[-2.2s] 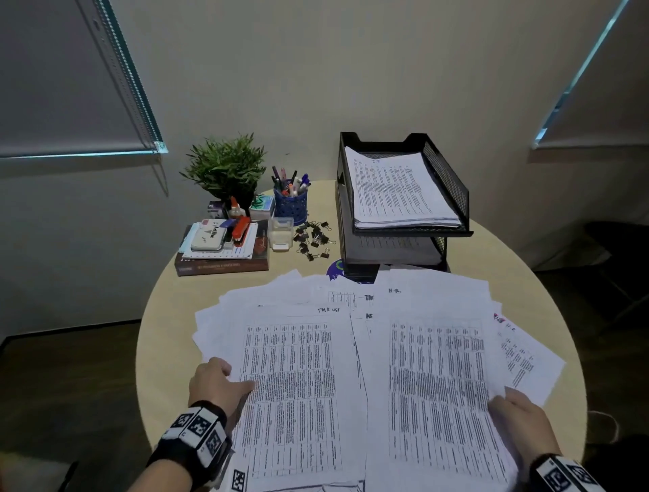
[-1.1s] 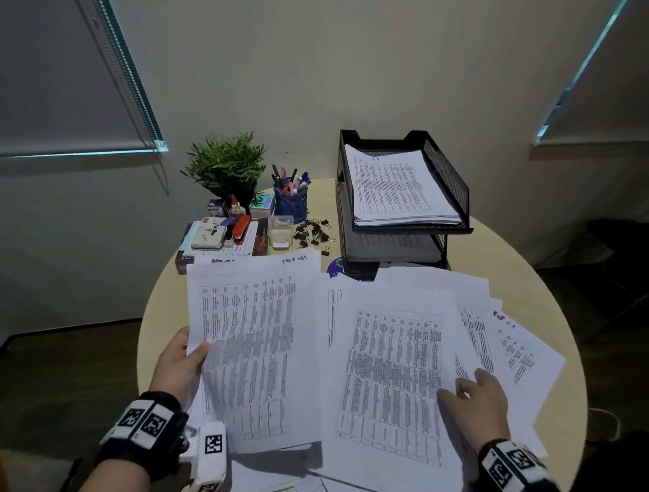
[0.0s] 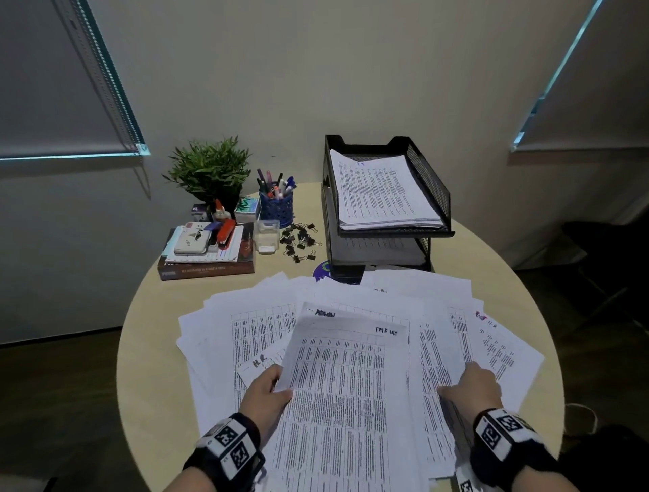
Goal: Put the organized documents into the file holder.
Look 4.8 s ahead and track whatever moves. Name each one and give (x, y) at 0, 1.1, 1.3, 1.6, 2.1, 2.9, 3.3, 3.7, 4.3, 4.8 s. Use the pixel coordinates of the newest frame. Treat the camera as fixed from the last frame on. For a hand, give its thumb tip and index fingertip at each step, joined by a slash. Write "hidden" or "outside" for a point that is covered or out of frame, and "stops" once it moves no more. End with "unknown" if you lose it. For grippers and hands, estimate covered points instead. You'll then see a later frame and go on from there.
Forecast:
stack of printed documents: (343, 401) (343, 411) (347, 405) (357, 383) (335, 384) (367, 383) (368, 378) (364, 365) (377, 313) (372, 307)
printed sheets marked ADMIN: (438, 391) (442, 386) (452, 374) (490, 343) (457, 327) hidden hidden hidden hidden hidden
left hand: (290, 394)/(295, 384) (292, 398)/(300, 385) (289, 392)/(297, 381) (300, 369)/(304, 358) (302, 373)/(290, 350) (315, 377)/(313, 344) (319, 369)/(300, 326) (322, 363)/(313, 354) (339, 315)/(330, 294) (337, 319)/(329, 317)
right hand: (437, 389)/(464, 376) (453, 399)/(455, 393) (483, 378)/(477, 373) (543, 343)/(548, 345) (509, 334)/(502, 306) (415, 384)/(416, 381) (404, 374)/(406, 362) (394, 363)/(397, 352) (395, 323)/(402, 301) (397, 325)/(418, 338)

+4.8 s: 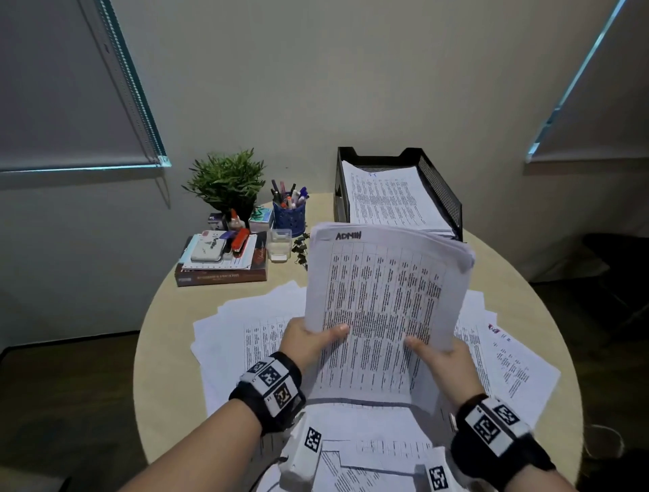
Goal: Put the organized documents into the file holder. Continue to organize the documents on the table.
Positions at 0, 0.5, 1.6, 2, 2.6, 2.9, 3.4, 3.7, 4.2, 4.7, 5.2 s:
stack of printed documents: (381, 317) (370, 360) (381, 369) (383, 368) (395, 359) (348, 366) (353, 335) (372, 324) (374, 306) (412, 219) (396, 188)
printed sheet marked H.R.: hidden (289, 390) (285, 389) (241, 341) (286, 353) (330, 366) hidden hidden hidden hidden hidden
left hand: (347, 328)/(338, 326) (301, 349)/(295, 343) (278, 372)/(269, 372) (201, 318)/(205, 314) (242, 311)/(247, 302) (283, 322)/(281, 315) (315, 317)/(312, 304) (339, 324)/(324, 295) (339, 332)/(332, 330) (371, 272)/(375, 263) (363, 219)/(353, 208)
right hand: (406, 336)/(427, 349) (408, 385)/(410, 380) (423, 397)/(427, 390) (420, 398)/(425, 390) (413, 381)/(413, 367) (402, 389)/(396, 374) (396, 363)/(397, 358) (396, 342)/(402, 326) (402, 367)/(402, 370) (452, 262)/(451, 255) (442, 220)/(431, 209)

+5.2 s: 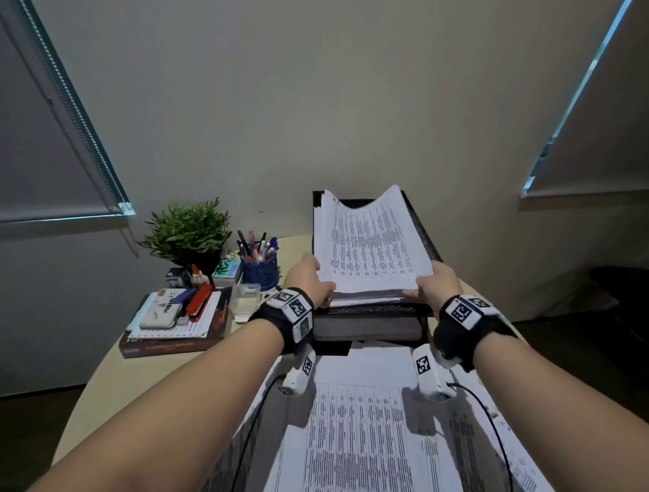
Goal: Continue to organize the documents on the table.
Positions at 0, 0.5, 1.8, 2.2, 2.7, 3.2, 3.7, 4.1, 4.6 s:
stack of printed documents: (370, 243) (365, 255) stops
stack of printed task list papers: hidden hidden outside (352, 490) outside outside outside outside (329, 479)
printed table sheet: hidden hidden (337, 481) (342, 485) (299, 484) outside outside (262, 486) (234, 457)
left hand: (328, 284)/(318, 271) (328, 298)/(324, 289) (261, 490)/outside (270, 472)/(273, 472) outside/(228, 487) (234, 491)/(236, 478) outside/(267, 482) outside/(193, 489) outside/(184, 470)
right hand: (422, 283)/(410, 268) (417, 294)/(426, 285) outside/(425, 489) outside/(453, 469) outside outside outside outside outside/(407, 470)

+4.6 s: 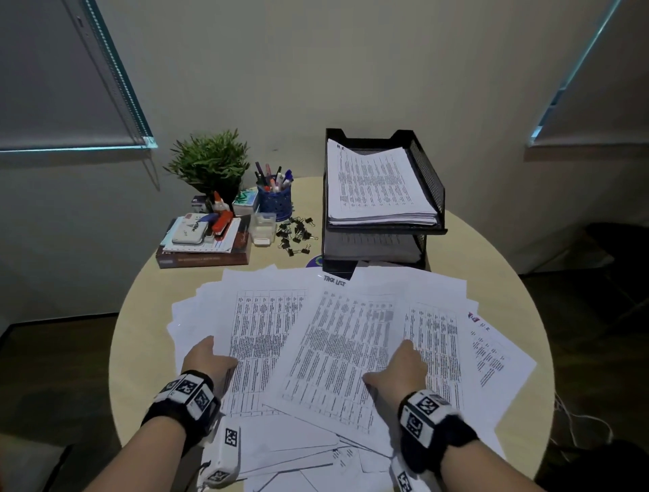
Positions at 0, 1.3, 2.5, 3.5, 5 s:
stack of printed task list papers: (337, 355) (464, 327) (388, 346) (374, 354) (370, 353)
printed table sheet: (259, 340) (324, 364) hidden hidden hidden
H.R. sheet with red logo: (497, 360) (497, 360) (497, 360) (511, 371) (401, 343)
left hand: (233, 363)/(219, 349) (289, 374)/(284, 349) (345, 345)/(340, 344) (329, 352)/(321, 349) (323, 330)/(297, 339)
right hand: (365, 376)/(400, 352) (509, 347)/(503, 333) (462, 360)/(465, 360) (533, 380)/(529, 385) (457, 299)/(456, 301)

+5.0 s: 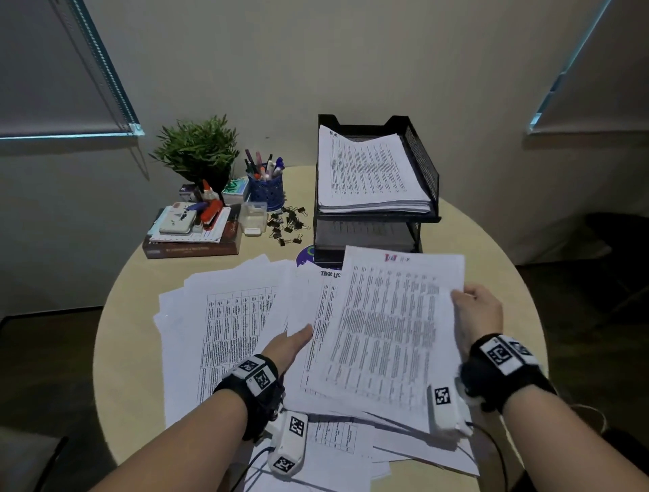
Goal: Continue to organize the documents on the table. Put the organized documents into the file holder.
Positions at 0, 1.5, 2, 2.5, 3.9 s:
stack of printed task list papers: (360, 343) (375, 274) (372, 284) (370, 282) (373, 150)
left hand: (312, 320)/(287, 329) (337, 282)/(333, 268) (339, 276)/(332, 263) (338, 295)/(331, 275) (331, 186)/(329, 182)
right hand: (450, 288)/(449, 289) (412, 269)/(423, 254) (395, 283)/(411, 269) (390, 289)/(404, 273) (409, 194)/(405, 184)

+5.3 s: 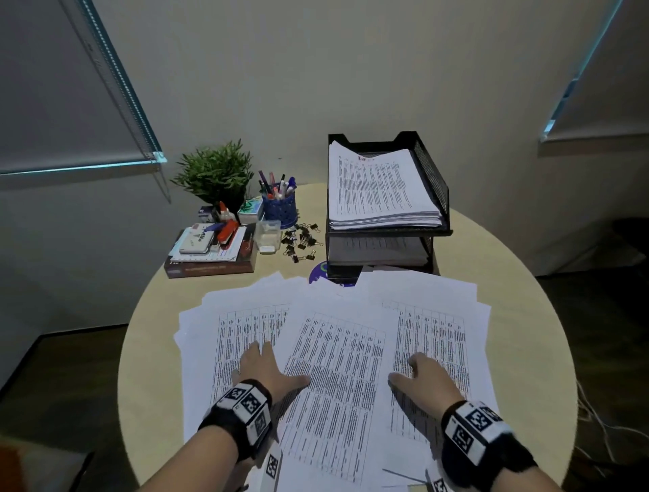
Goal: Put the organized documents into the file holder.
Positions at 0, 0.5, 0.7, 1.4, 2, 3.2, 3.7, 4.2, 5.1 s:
bunch of printed table sheets: (333, 385) (346, 396) (358, 407) (379, 411) (362, 407) (320, 380) (319, 378) (321, 378) (356, 391)
printed table sheet: (243, 340) (243, 340) (250, 359) (256, 375) hidden hidden hidden hidden hidden
printed table sheet: (431, 345) (431, 345) (431, 345) (431, 345) (431, 345) (418, 371) (414, 373) (475, 381) hidden
left hand: (309, 374)/(266, 339) (282, 373)/(269, 355) (256, 378)/(221, 349) (228, 358)/(226, 347) (283, 386)/(285, 378) (254, 358)/(252, 347) (254, 359)/(251, 351) (251, 358)/(250, 352) (291, 382)/(286, 372)
right hand: (390, 370)/(408, 356) (388, 388)/(391, 383) (394, 398)/(394, 397) (406, 393)/(413, 398) (390, 390)/(411, 397) (452, 385)/(485, 370) (428, 385)/(478, 376) (523, 396)/(513, 385) (386, 388)/(394, 395)

